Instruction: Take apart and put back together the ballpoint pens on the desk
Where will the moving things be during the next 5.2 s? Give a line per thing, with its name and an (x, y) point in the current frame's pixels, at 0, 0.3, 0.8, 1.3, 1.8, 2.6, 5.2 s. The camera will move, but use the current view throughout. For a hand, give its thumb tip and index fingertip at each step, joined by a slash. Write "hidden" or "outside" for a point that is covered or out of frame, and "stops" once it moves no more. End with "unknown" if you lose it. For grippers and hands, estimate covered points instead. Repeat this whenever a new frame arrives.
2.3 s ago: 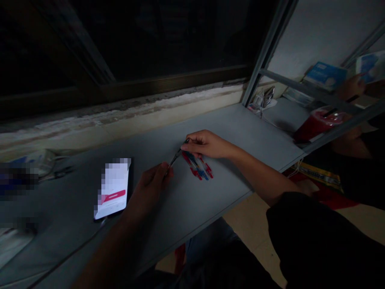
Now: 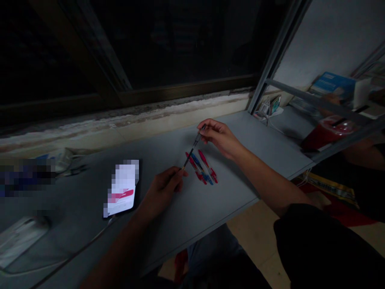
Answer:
black ballpoint pen: (192, 149) (188, 156) (191, 157) (192, 160) (189, 161) (191, 173) (181, 175)
left hand: (183, 171)/(185, 178) (183, 170)/(186, 178) (183, 169)/(185, 179) (183, 169)/(186, 176) (184, 171)/(187, 178) (208, 210)/(200, 195) (200, 194)/(194, 186)
right hand: (198, 132)/(198, 129) (187, 150)/(192, 148) (190, 145)/(202, 154) (192, 146)/(204, 155) (192, 149)/(202, 154) (183, 160)/(198, 164) unknown

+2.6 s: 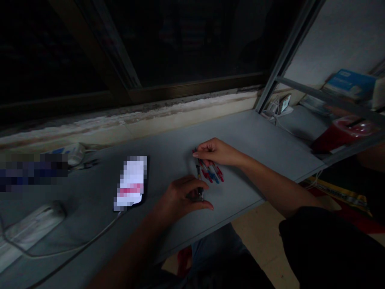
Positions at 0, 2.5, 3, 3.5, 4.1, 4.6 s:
black ballpoint pen: (199, 171) (188, 175) (178, 164) stops
red ballpoint pen: (217, 170) (217, 170) (204, 171) (198, 169) (199, 167) (198, 155)
left hand: (215, 209)/(207, 193) (207, 192)/(200, 184) (206, 195)/(200, 187) (202, 199)/(197, 191) (199, 198)/(198, 181) (197, 192)/(202, 177)

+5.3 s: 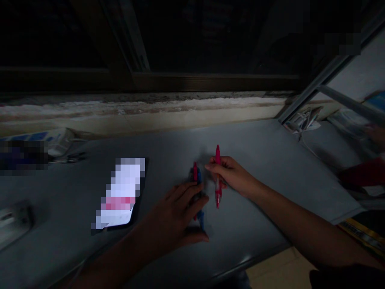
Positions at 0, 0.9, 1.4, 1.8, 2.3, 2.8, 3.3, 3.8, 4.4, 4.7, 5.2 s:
red ballpoint pen: (218, 177) (210, 186) (207, 189) (203, 189) (205, 188) (199, 187) (199, 185) (200, 186) (210, 170) (200, 179) (203, 183)
left hand: (208, 241)/(208, 202) (206, 215)/(199, 198) (189, 200)/(196, 193) (191, 203)/(196, 193) (186, 197)/(186, 213) (186, 195)/(188, 207) (189, 195)/(192, 203) (190, 197)/(192, 204) (188, 197)/(192, 196) (183, 192)/(190, 189) (185, 193)/(189, 190)
right hand: (202, 166)/(213, 175) (204, 159)/(207, 177) (204, 164)/(226, 185) (205, 167)/(225, 189) (204, 194)/(217, 192) (208, 183)/(209, 179) (210, 180)/(213, 177) (216, 178)/(219, 173) (226, 151)/(226, 142) (210, 175)/(209, 168) (213, 164)/(223, 180)

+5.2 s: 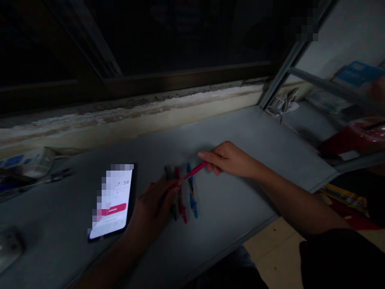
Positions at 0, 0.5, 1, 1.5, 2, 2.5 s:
red ballpoint pen: (188, 176) (188, 173) (190, 179) (192, 194) stops
left hand: (174, 189)/(179, 185) (173, 188)/(177, 183) (175, 194)/(181, 182) (204, 236)/(200, 229) (208, 233)/(203, 228) (210, 234)/(205, 226)
right hand: (196, 157)/(209, 170) (199, 170)/(202, 165) (195, 162)/(208, 172) (188, 196)/(201, 192) (188, 200)/(201, 197) (188, 198)/(200, 197)

